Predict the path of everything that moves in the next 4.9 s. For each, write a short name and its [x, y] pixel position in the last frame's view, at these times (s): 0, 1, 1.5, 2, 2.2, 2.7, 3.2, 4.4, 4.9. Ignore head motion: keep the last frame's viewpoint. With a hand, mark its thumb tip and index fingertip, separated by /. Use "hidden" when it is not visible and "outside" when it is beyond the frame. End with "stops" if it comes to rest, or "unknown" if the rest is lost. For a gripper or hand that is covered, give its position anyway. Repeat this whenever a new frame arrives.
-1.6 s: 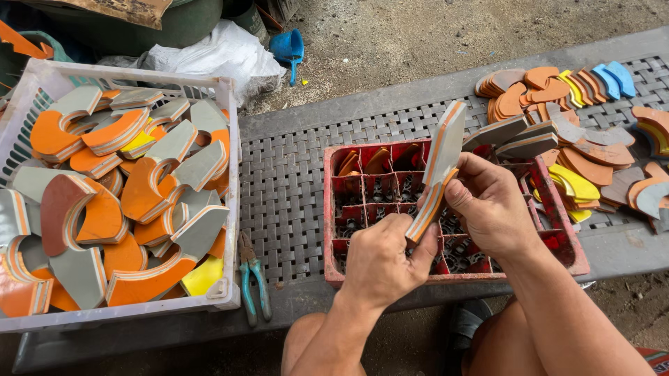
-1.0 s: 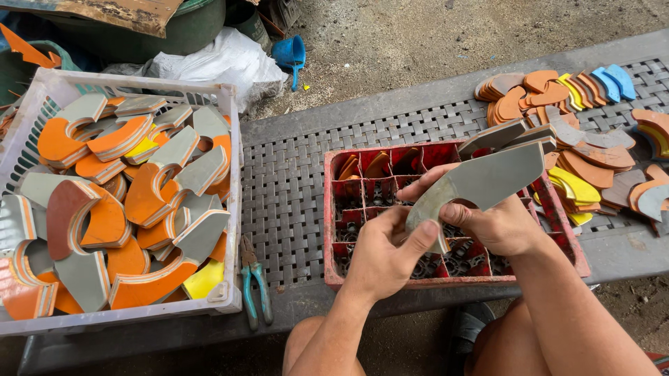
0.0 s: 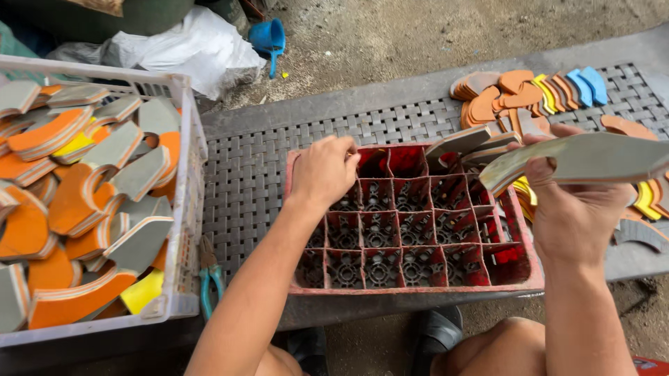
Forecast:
grey laminated knife-shaped blank: [575, 159] [574, 171] [584, 174] [560, 187] [540, 197] [475, 207] [431, 196] [386, 186] [384, 188]
brown-orange curved handle piece: hidden hidden hidden hidden hidden [394, 209] [386, 212] [362, 219] [363, 218]
left hand: [358, 156]/[352, 154] [374, 163]/[372, 161] [371, 159]/[376, 144] [365, 157]/[365, 151] [364, 149]/[364, 147] [400, 188]/[419, 174] [392, 260]/[373, 217] [356, 248]/[354, 217] [356, 245]/[354, 217]
right hand: [536, 158]/[554, 138] [546, 168]/[565, 148] [553, 173]/[573, 151] [533, 187]/[546, 167] [513, 197]/[527, 174] [447, 226]/[444, 197] [401, 218]/[404, 191] [366, 215]/[367, 199] [363, 217]/[364, 201]

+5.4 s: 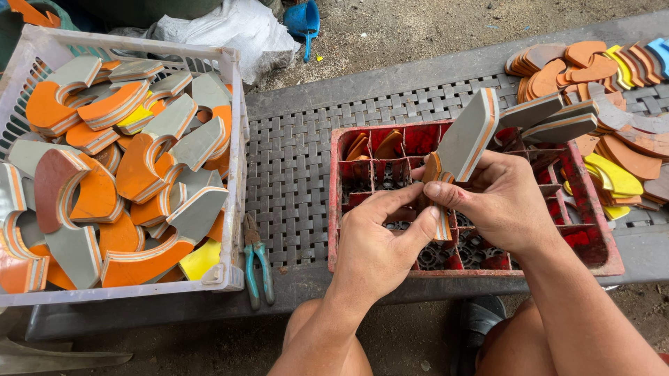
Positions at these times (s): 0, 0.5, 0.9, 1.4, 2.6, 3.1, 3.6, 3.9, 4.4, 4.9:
grey laminated knife-shaped blank: [457, 157] [466, 156] [468, 156] [468, 152] [499, 197] [504, 169] [491, 187] [453, 194] [438, 197] [431, 189]
brown-orange curved handle piece: [432, 183] [449, 183] [456, 187] [458, 199] [468, 235] [486, 225] [479, 233] [465, 241] [445, 251] [429, 228]
left hand: [435, 214]/[425, 185] [445, 207]/[448, 188] [452, 210]/[453, 196] [430, 194]/[439, 193] [423, 196]/[474, 222] [420, 195]/[474, 218] [433, 214]/[473, 224] [402, 187]/[458, 209] [388, 179]/[449, 202] [393, 175]/[437, 203]
right hand: [430, 188]/[429, 171] [442, 184]/[441, 166] [447, 185]/[446, 168] [454, 176]/[450, 162] [591, 142]/[470, 168] [579, 113]/[510, 141] [577, 128]/[496, 169] [514, 167]/[452, 187] [483, 165]/[440, 189] [515, 168]/[448, 153]

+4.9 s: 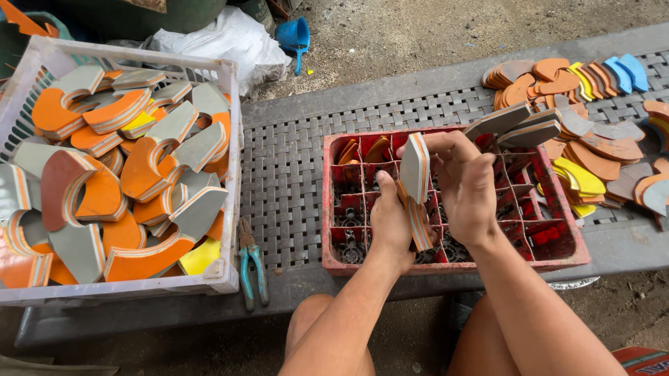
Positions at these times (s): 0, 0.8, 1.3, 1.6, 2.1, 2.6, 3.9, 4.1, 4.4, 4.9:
grey laminated knife-shaped blank: [415, 186] [442, 210] [219, 100] [69, 119] [40, 119] stops
brown-orange curved handle piece: [412, 217] [425, 246] [271, 211] [182, 191] [37, 159] stops
grey laminated knife-shaped blank: [495, 120] [495, 120] [495, 120] [495, 120] [495, 120] [480, 119] [300, 163] stops
left hand: [381, 173]/[421, 199] [422, 194]/[447, 222] [210, 127]/[181, 120] [48, 127]/[1, 137] [304, 171]/[287, 166] [400, 222]/[389, 227] [309, 165]/[311, 161] [302, 169]/[297, 158] [301, 170]/[299, 160] [304, 170]/[303, 166]
right hand: [482, 158]/[427, 149] [494, 168]/[427, 195] [479, 130]/[466, 143] [469, 151]/[471, 155] [575, 121]/[590, 112] [494, 117]/[501, 113] [367, 150]/[357, 143] [364, 156]/[352, 154] [357, 150]/[343, 152] [349, 158]/[340, 157]

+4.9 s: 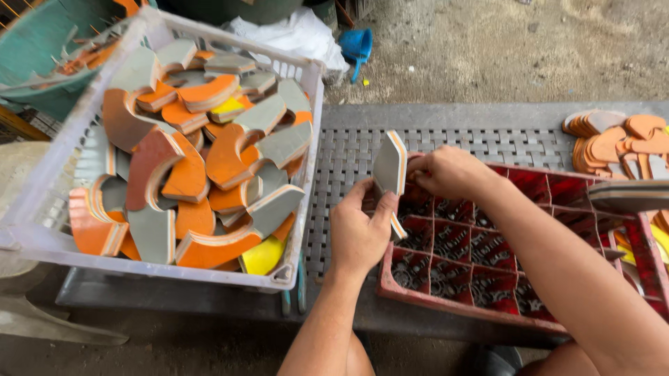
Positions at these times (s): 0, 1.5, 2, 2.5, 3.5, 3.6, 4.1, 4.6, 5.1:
grey laminated knife-shaped blank: [391, 180] [565, 194] [550, 208] [564, 206] [544, 204] [541, 205] [537, 205] [537, 205] [535, 212]
orange curved handle piece: hidden [432, 216] [515, 250] [522, 239] [517, 235] [514, 235] [512, 231] stops
left hand: [394, 189]/[387, 182] [457, 227]/[437, 205] [527, 258]/[518, 229] [528, 262]/[511, 228] [518, 251]/[509, 219] [517, 251]/[506, 220] [518, 252]/[508, 222] [518, 254]/[511, 227] [521, 258]/[514, 231]
right hand: [418, 179]/[407, 175] [540, 217]/[522, 191] [525, 238]/[509, 217] [534, 228]/[528, 209] [524, 229]/[520, 202] [520, 229]/[518, 203] [517, 228]/[514, 204] [513, 227]/[511, 206] [508, 231]/[503, 214]

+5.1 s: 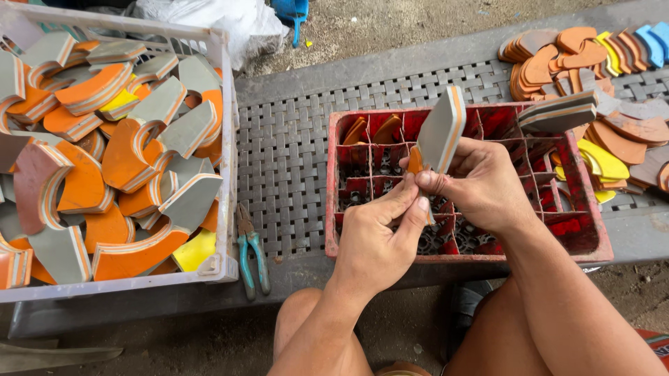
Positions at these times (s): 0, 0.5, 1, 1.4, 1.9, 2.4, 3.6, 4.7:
grey laminated knife-shaped blank: [436, 149] [479, 150] [481, 149] [487, 125] [495, 165] [445, 165] [424, 145] [476, 131]
orange curved handle piece: [416, 169] [427, 173] [429, 174] hidden hidden hidden hidden [437, 175]
left hand: [423, 198]/[418, 173] [433, 203]/[417, 165] [428, 198]/[414, 167] [439, 203]/[433, 191] [458, 256]/[463, 212] [465, 261]/[458, 214] [446, 225]/[435, 184] [405, 183]/[419, 187]
right hand: [419, 174]/[416, 158] [434, 177]/[437, 143] [442, 171]/[448, 134] [487, 136]/[448, 135] [517, 193]/[475, 193] [478, 170]/[413, 159] [440, 170]/[424, 134] [443, 156]/[435, 133]

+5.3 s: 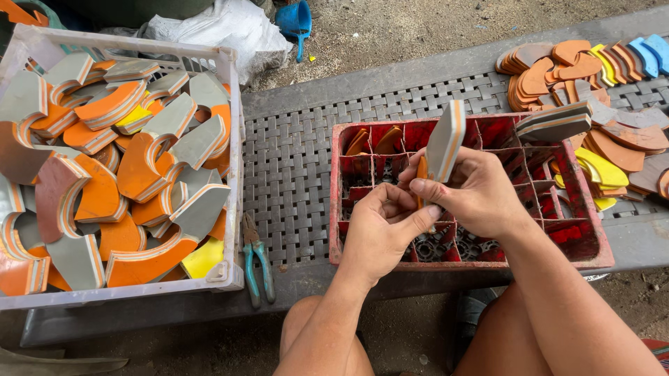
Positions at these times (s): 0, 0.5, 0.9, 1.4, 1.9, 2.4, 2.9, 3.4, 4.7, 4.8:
grey laminated knife-shaped blank: [439, 159] [430, 168] [332, 156] [291, 147] [308, 155] [360, 172] [376, 173] [376, 176] [396, 186] [402, 191]
orange curved handle piece: [421, 178] [418, 182] [337, 188] [327, 190] [318, 192] [357, 219] [372, 228] [369, 234] [388, 244] [392, 247]
orange curved handle piece: [356, 141] [356, 141] [356, 141] [353, 154] [346, 146] [397, 180] [411, 219] [417, 212] [453, 221] [458, 207]
left hand: [432, 209]/[417, 207] [430, 210]/[412, 203] [348, 182]/[334, 155] [300, 164]/[306, 153] [315, 168]/[319, 163] [362, 193]/[381, 182] [374, 194]/[390, 189] [376, 198]/[391, 185] [397, 213]/[406, 195] [400, 214]/[411, 197]
right hand: [418, 183]/[415, 165] [412, 191]/[409, 171] [415, 156]/[414, 149] [365, 157]/[363, 154] [357, 138]/[354, 130] [409, 177]/[411, 128] [408, 232]/[398, 178] [410, 210]/[413, 178] [415, 206]/[440, 196] [428, 193]/[450, 182]

